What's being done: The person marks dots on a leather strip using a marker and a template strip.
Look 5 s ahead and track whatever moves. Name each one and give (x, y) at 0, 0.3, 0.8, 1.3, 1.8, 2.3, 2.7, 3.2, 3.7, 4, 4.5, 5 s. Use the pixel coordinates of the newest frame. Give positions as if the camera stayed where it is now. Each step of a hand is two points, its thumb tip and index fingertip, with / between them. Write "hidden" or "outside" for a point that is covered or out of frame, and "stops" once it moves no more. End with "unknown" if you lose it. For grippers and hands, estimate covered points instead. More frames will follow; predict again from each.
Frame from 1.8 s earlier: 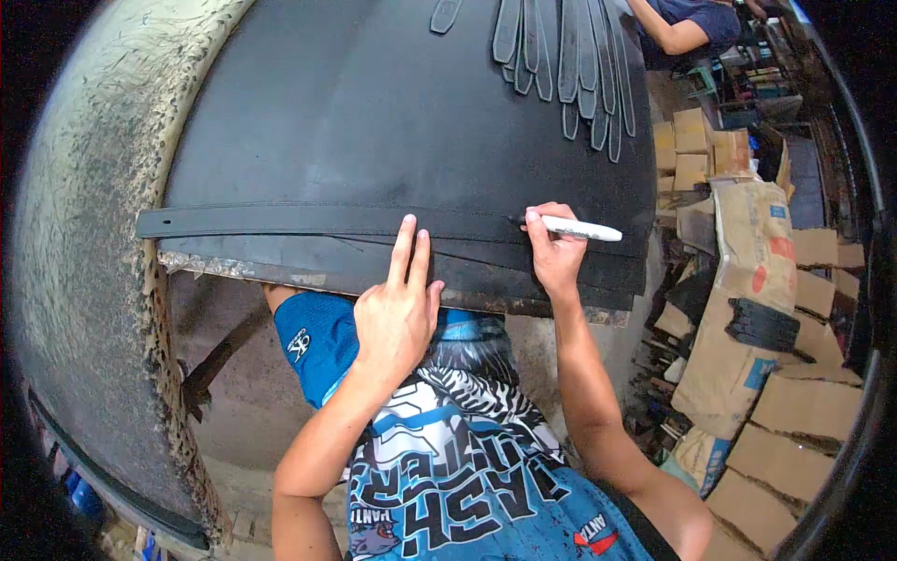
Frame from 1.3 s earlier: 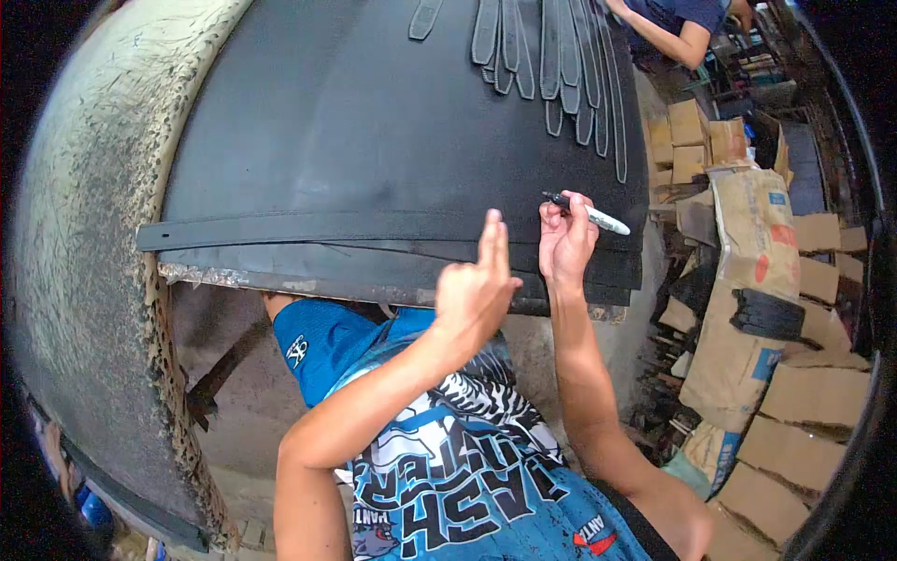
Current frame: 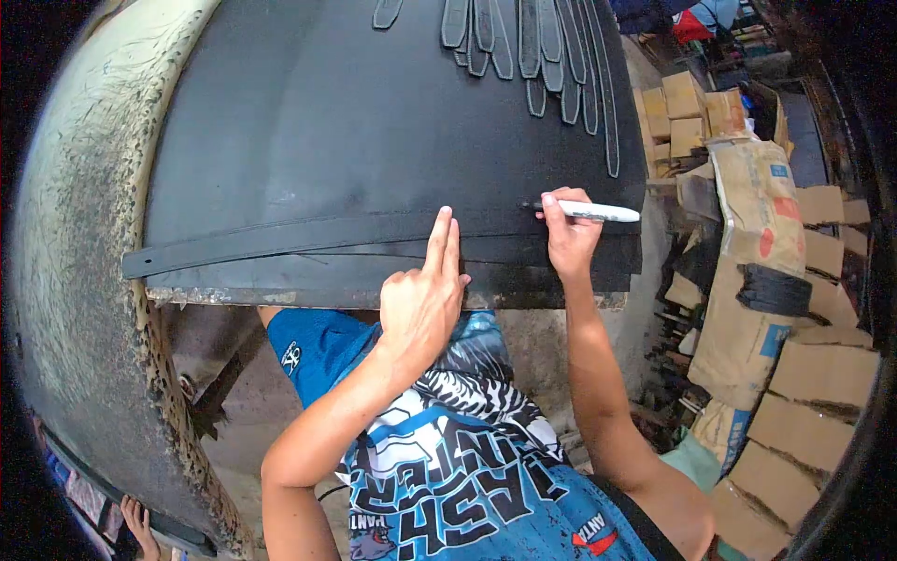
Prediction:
white marker with black tip: (586, 210) (593, 209) (583, 213) (586, 214) (605, 214) (609, 211) (612, 213) (585, 207) (550, 212) (545, 213) (552, 213) (539, 210)
left hand: (460, 283)/(446, 224) (515, 282)/(504, 220) (475, 285)/(466, 224) (474, 286)/(466, 223) (501, 284)/(487, 222) (509, 276)/(508, 217) (406, 284)/(383, 229) (429, 286)/(409, 228) stops
right hand: (543, 197)/(546, 200) (559, 193)/(560, 197) (538, 202)/(544, 206) (542, 200)/(551, 208) (577, 195)/(577, 198) (593, 194)/(587, 197) (589, 194)/(591, 197) (548, 190)/(553, 194) (499, 201)/(505, 206) (496, 202)/(501, 208) (502, 200)/(508, 206) (486, 201)/(493, 205)

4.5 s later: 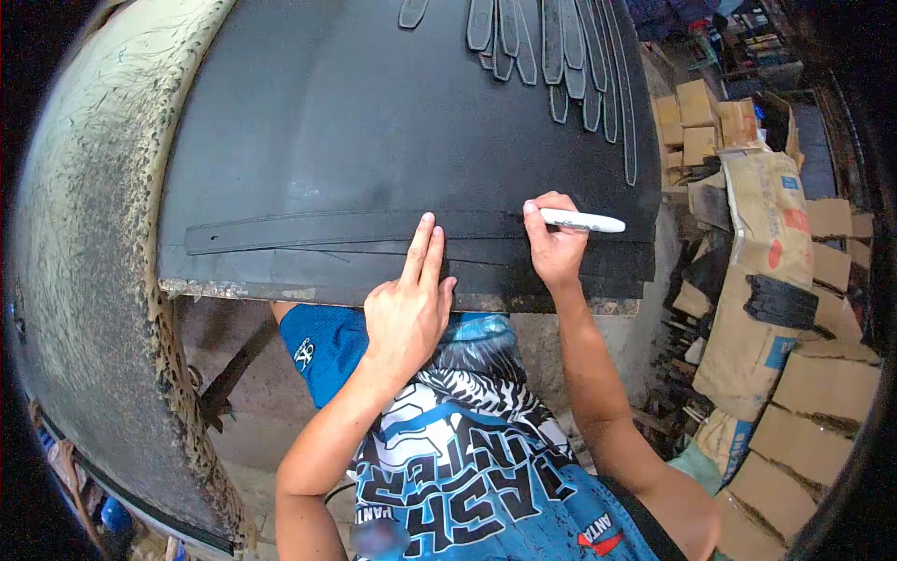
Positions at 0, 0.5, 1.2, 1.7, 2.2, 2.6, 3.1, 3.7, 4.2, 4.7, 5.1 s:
white marker with black tip: (573, 220) (561, 216) (602, 215) (589, 218) (612, 219) (617, 223) (620, 218) (589, 240) (575, 247) (590, 242) (613, 235)
black leather belt strip: (437, 226) (436, 226) (447, 225) (457, 225) (451, 226) (464, 228) (448, 229) (455, 233) stops
left hand: (446, 283)/(437, 232) (447, 283)/(436, 231) (527, 286)/(518, 223) (478, 283)/(465, 224) (518, 279)/(506, 220) (477, 276)/(475, 220) (435, 285)/(419, 233) (445, 287)/(431, 239) (446, 287)/(431, 238) (452, 288)/(431, 235) (531, 294)/(534, 242)
right hand: (525, 205)/(531, 211) (510, 205)/(516, 210) (571, 195)/(571, 198) (542, 205)/(550, 213) (587, 197)/(586, 199) (598, 202)/(596, 204) (594, 198)/(595, 200) (543, 226)/(551, 231) (531, 232)/(537, 238) (545, 227)/(552, 233) (599, 215)/(595, 218)

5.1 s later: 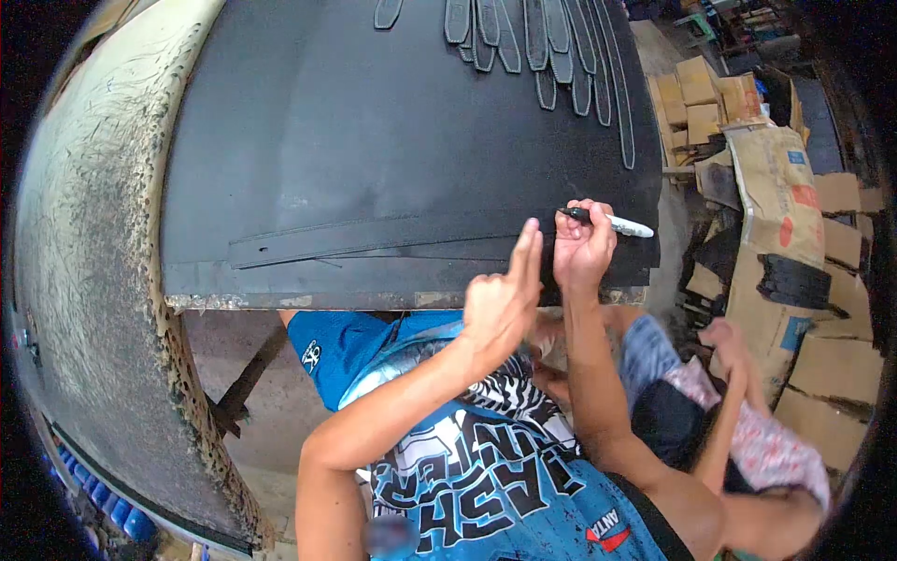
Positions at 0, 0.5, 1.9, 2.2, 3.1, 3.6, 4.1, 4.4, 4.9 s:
white marker with black tip: (610, 223) (590, 229) (578, 225) (563, 232) (548, 249) (548, 248) (549, 248) (562, 243) (570, 243)
left hand: (529, 288)/(527, 235) (421, 296)/(395, 241) (277, 266)/(254, 239) (360, 259)/(342, 211) (438, 243)/(428, 212) stops
right hand: (594, 203)/(589, 207) (548, 211)/(554, 214) (532, 214)/(536, 217) (511, 227)/(515, 226) (494, 238)/(499, 234) unknown

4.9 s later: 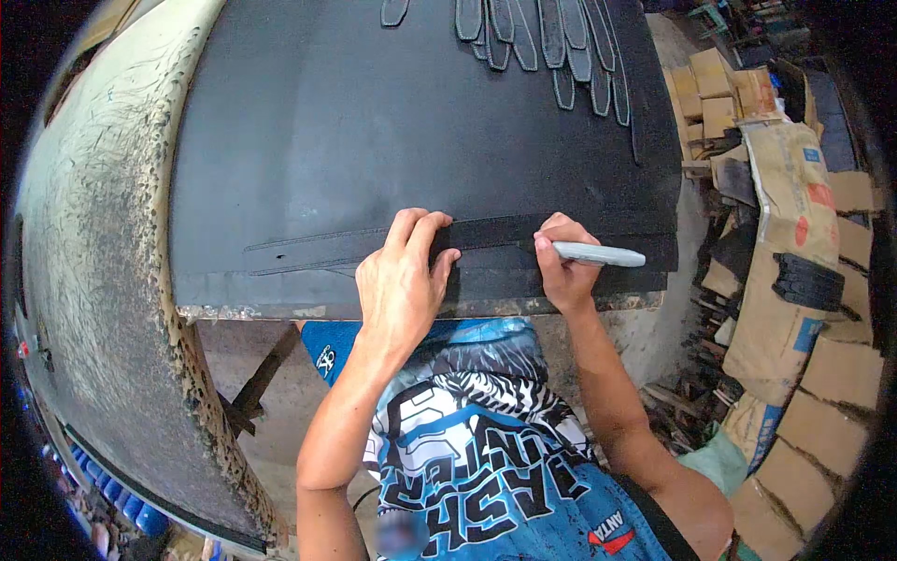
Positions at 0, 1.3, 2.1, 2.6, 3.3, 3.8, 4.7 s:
white marker with black tip: (590, 254) (590, 255) (585, 253) (579, 247) (618, 227) (592, 244) (619, 232)
black leather belt strip: (467, 234) (468, 233) (470, 233) (464, 233) (485, 230) (480, 232) (472, 234)
left hand: (455, 253)/(443, 223) (450, 252)/(441, 223) (451, 255)/(441, 223) (455, 254)/(440, 217) (487, 243)/(443, 205) unknown
right hand: (535, 237)/(540, 241) (536, 236)/(544, 244) (532, 237)/(537, 239) (526, 235)/(529, 235) (579, 210)/(577, 212) (538, 236)/(546, 241) (587, 213)/(586, 218)

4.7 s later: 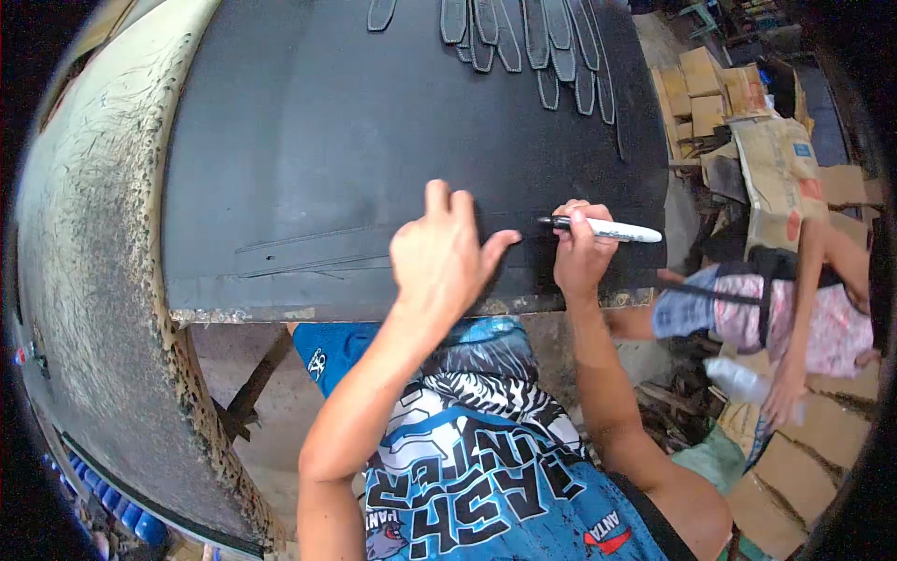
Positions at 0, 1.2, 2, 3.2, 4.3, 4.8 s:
white marker with black tip: (604, 229) (611, 225) (639, 230) (685, 263) (638, 207) (634, 208)
black leather belt strip: (457, 234) (384, 248) (324, 243) (325, 234) (166, 238) (166, 238)
black leather belt strip: (381, 14) (381, 14) (381, 14) (381, 14) outside outside
left hand: (504, 237)/(458, 213) (253, 307)/(215, 270) (118, 291)/(101, 265) (282, 268)/(278, 223) (380, 18)/(362, 23) (404, 36)/(378, 23)
right hand: (571, 211)/(571, 216) (591, 207)/(587, 204) (625, 210)/(612, 200) (672, 241)/(668, 233) (624, 185)/(615, 177) (615, 183)/(612, 172)

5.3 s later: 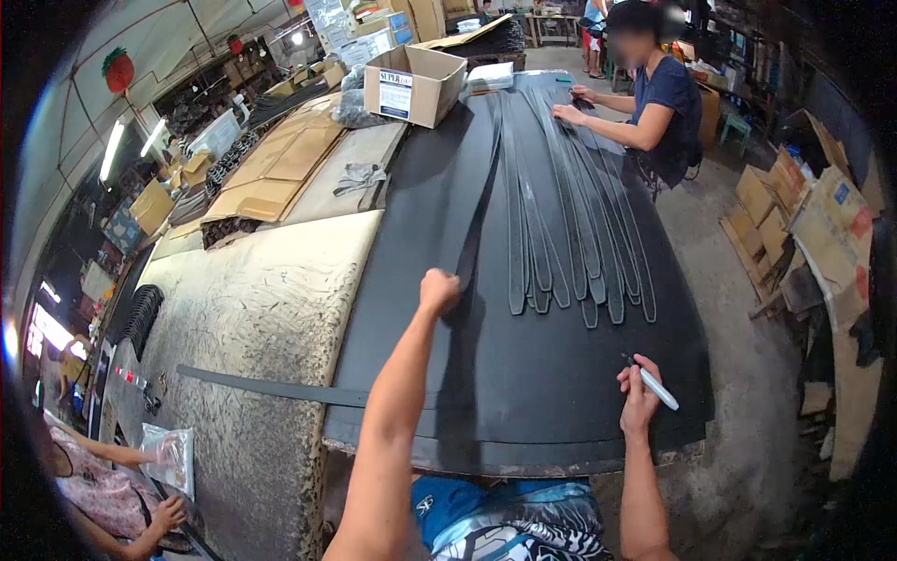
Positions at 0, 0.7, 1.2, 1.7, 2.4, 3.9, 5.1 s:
white marker with black tip: (652, 383) (571, 467) (653, 486) (676, 438) (637, 405) (641, 401) (625, 403)
black leather belt strip: (478, 189) (482, 284) (421, 309) (316, 379) (432, 428) (484, 429) (480, 431)
left hand: (454, 279)/(448, 280) (538, 473)/(533, 471) (373, 273)/(389, 262) (187, 330)/(199, 321) (335, 415)/(325, 398) (565, 421)/(562, 404) (564, 422)/(560, 404)
right hand: (634, 368)/(634, 357) (539, 455)/(546, 442) (624, 468)/(631, 459) (649, 431)/(653, 426) (626, 388)/(621, 375) (615, 402)/(619, 391) (596, 404)/(600, 397)

